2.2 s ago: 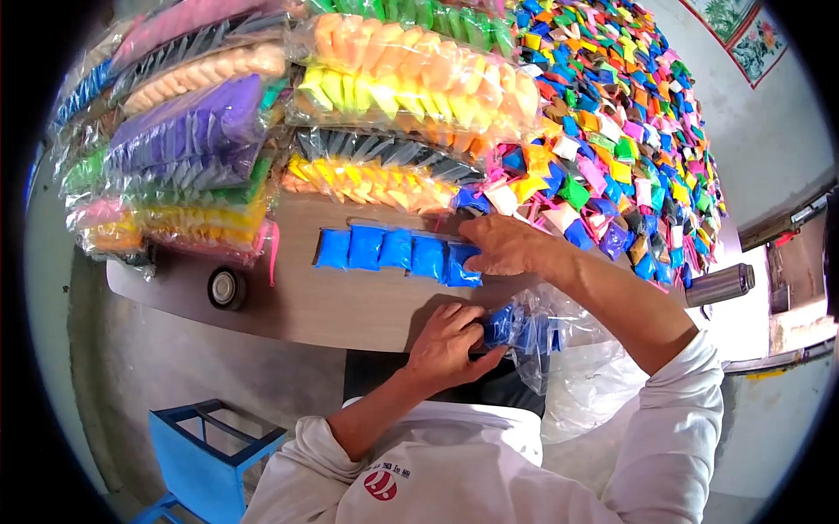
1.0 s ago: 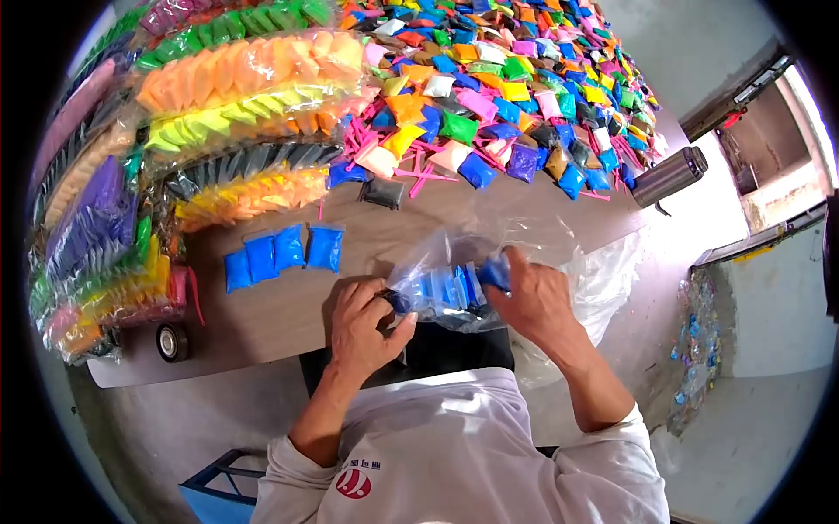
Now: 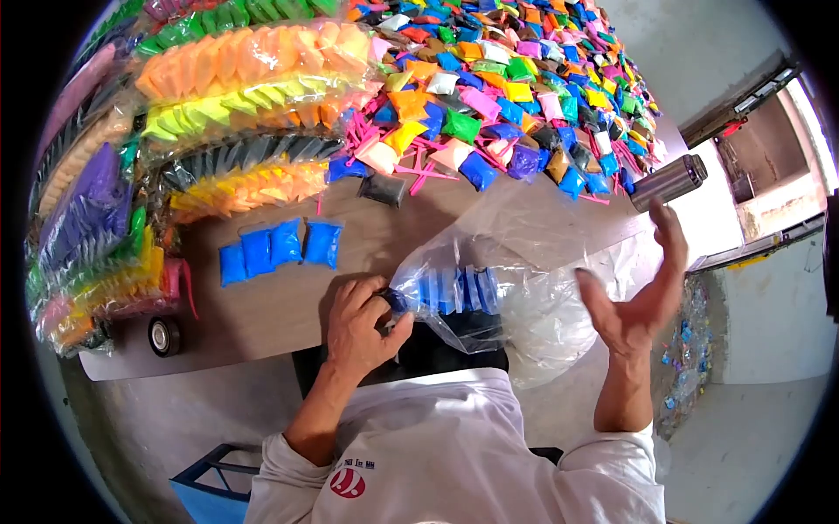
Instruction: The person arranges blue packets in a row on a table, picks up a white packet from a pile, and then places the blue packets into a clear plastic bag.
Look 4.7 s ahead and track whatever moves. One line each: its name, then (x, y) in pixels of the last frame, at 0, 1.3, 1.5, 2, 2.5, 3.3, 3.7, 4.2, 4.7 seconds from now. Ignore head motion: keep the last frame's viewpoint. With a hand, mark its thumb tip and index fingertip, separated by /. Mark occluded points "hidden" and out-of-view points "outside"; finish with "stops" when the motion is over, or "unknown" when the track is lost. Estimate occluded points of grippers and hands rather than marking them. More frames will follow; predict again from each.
clear plastic bag of blue packets: (459, 286) (441, 245) (439, 247) (445, 246) (443, 244) (433, 247) (434, 248) (446, 245) (441, 246)
blue packet: (489, 290) (468, 242) (464, 246) (468, 246) (468, 242) (469, 243) hidden hidden hidden
blue packet: (321, 242) (321, 242) (310, 238) (293, 237) (274, 264) (480, 214) (488, 231) (499, 232) (501, 230)
blue packet: (286, 241) (286, 241) (286, 241) (283, 249) (273, 282) (478, 221) (481, 237) (487, 236) (488, 235)
left hand: (406, 318)/(385, 315) (385, 288)/(370, 259) (389, 285)/(371, 241) (393, 296)/(381, 269) (386, 288)/(372, 279) (391, 289)/(373, 291) stops
right hand: (580, 268)/(646, 219) (317, 269)/(301, 242) (315, 241)/(313, 212) (281, 245)/(287, 216) (281, 296)/(281, 252) (477, 222)/(495, 207) (490, 237)/(503, 226) (526, 193)/(525, 180) (279, 288)/(268, 265)

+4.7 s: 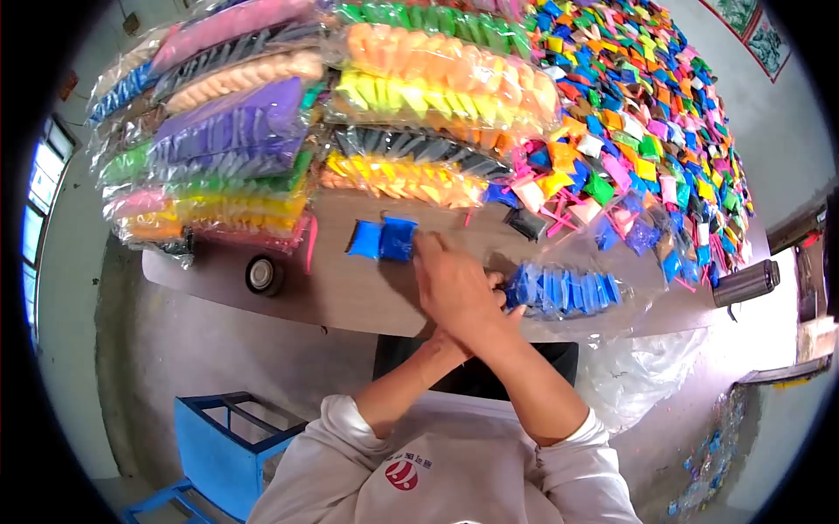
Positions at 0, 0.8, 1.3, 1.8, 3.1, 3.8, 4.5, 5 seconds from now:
blue packet: (397, 240) (368, 228) (426, 332) (647, 280) (621, 283) (621, 295) (636, 300) hidden
blue packet: (366, 238) (360, 248) (416, 350) (635, 283) (611, 286) (610, 294) (623, 300) hidden
right hand: (424, 275)/(422, 252) (367, 240)/(373, 221) (433, 349)/(434, 300) (636, 285)/(655, 267) (633, 285)/(631, 275) (620, 310)/(607, 274) (645, 347)/(635, 323) (623, 310)/(630, 295)

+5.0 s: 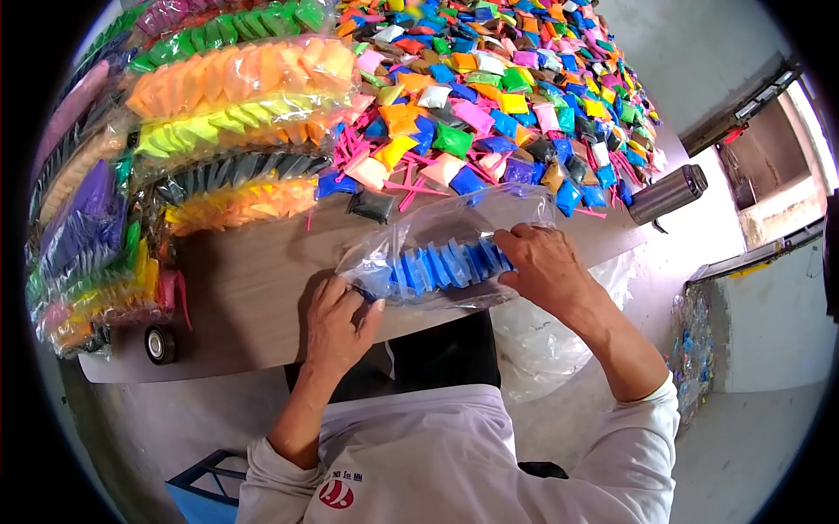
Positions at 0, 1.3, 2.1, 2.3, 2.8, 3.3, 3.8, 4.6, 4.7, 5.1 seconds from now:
clear plastic bag of blue packets: (439, 263) (444, 262) (439, 258) (439, 255) (462, 256) (460, 257) (461, 260) stops
left hand: (378, 305)/(366, 299) (376, 305)/(365, 299) (342, 288)/(340, 291) (338, 275)/(336, 272) (412, 240)/(400, 239) (407, 240)/(396, 241) (415, 240)/(402, 240) stops
right hand: (508, 270)/(511, 251) (529, 271)/(520, 253) (505, 238)/(529, 243) (486, 226)/(506, 225) (508, 217)/(518, 204) (491, 240)/(492, 191) (504, 261)/(491, 226) (504, 263)/(489, 228) (500, 259)/(477, 220) (483, 261)/(460, 221)

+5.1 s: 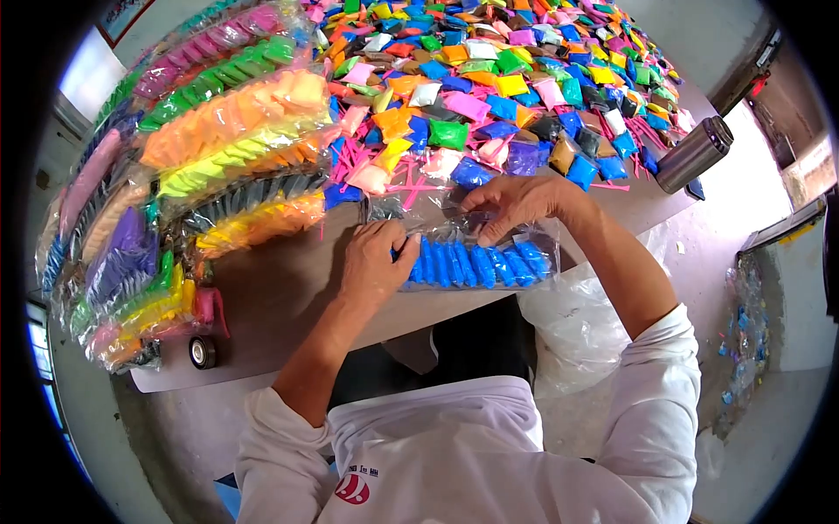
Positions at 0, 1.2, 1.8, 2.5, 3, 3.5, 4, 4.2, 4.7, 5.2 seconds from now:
clear plastic bag of blue packets: (461, 257) (459, 256) (463, 251) (451, 257) (452, 260) (457, 265) (436, 257) (442, 258) (440, 257) (443, 249)
left hand: (412, 238)/(398, 243) (413, 239)/(397, 248) (438, 232)/(424, 233) (450, 238)/(436, 244) (457, 247)/(436, 252) (444, 249)/(436, 249) (375, 261)/(370, 261) (321, 240)/(342, 259) (345, 269)/(340, 285) (349, 286)/(347, 296)
right hand: (483, 251)/(464, 213) (473, 257)/(468, 223) (446, 284)/(457, 241) (464, 179)/(475, 156) (471, 181)/(480, 174) (470, 280)/(466, 248) (460, 267)/(447, 248) (458, 279)/(440, 261) (459, 276)/(438, 256) (501, 291)/(507, 270)

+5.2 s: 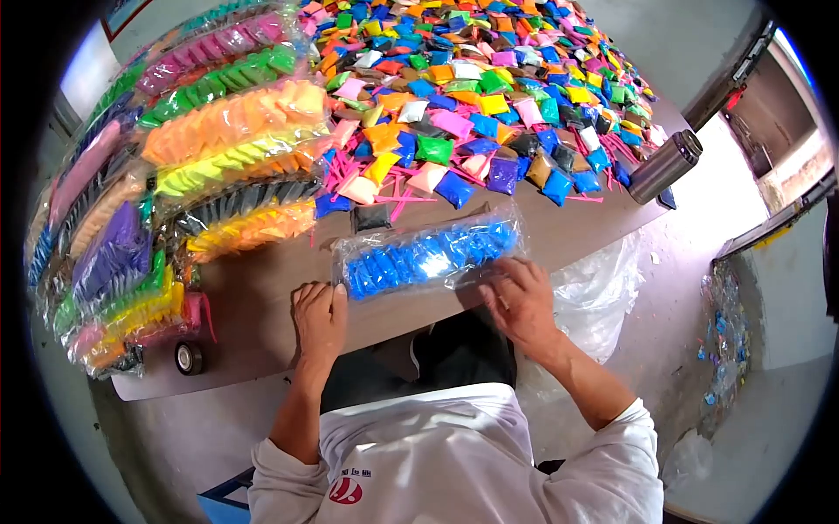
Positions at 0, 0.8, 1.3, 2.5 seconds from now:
right hand: (485, 294)/(491, 274) (516, 234)/(521, 242) (528, 227)/(528, 200) (443, 299)/(427, 249)

